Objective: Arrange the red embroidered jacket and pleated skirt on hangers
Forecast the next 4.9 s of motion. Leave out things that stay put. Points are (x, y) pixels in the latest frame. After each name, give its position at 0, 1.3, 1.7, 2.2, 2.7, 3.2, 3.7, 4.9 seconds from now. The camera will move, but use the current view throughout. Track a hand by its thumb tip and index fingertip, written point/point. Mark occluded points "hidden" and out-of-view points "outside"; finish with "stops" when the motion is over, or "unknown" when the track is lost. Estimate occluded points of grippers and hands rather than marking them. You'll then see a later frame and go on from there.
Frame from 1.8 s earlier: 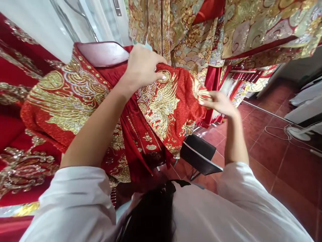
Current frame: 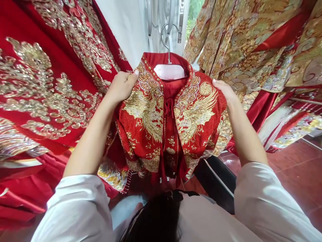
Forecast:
left hand: (142, 72)/(126, 85) (154, 150)/(156, 144) (164, 154)/(164, 144) (152, 164)/(154, 169) unknown
right hand: (207, 81)/(203, 89) (190, 141)/(187, 140) (174, 139)/(171, 136) (188, 162)/(190, 162) (184, 168)/(185, 164) (174, 170)/(177, 164) (174, 168)/(175, 163) (175, 169)/(172, 180)

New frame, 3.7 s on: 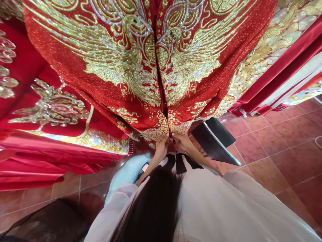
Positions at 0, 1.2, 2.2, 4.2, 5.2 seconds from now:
red jacket with gold phoenix embroidery: (158, 71) (161, 71) (163, 74) (159, 76) (162, 81)
left hand: (169, 134)/(166, 134) (168, 135)/(166, 134) (167, 133)/(165, 135) (149, 113)/(153, 113) outside
right hand: (171, 135)/(173, 130) (173, 135)/(170, 144) (166, 129)/(166, 130) unknown

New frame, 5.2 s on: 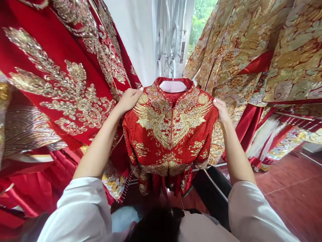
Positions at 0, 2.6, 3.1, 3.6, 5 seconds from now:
red jacket with gold phoenix embroidery: (171, 129) hidden (268, 156) hidden (202, 181)
red pleated skirt: (167, 185) (167, 185) (167, 185) (167, 185) (172, 133)

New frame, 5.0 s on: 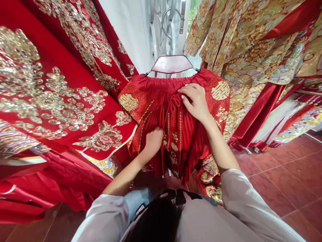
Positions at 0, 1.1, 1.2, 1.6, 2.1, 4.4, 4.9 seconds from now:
red pleated skirt: (174, 124) (175, 125) (175, 125) (176, 127) (174, 123) (165, 147) (152, 148)
left hand: (159, 134)/(160, 135) (169, 127)/(168, 126) (169, 129)/(168, 129) (168, 131)/(168, 132) (162, 123)/(164, 123) (137, 125)/(136, 127) (111, 113)/(112, 115)
right hand: (182, 96)/(176, 93) (180, 136)/(175, 139) (173, 130)/(171, 132) (171, 130)/(170, 131) (188, 146)/(185, 149) (202, 101)/(197, 104) (189, 97)/(188, 102)

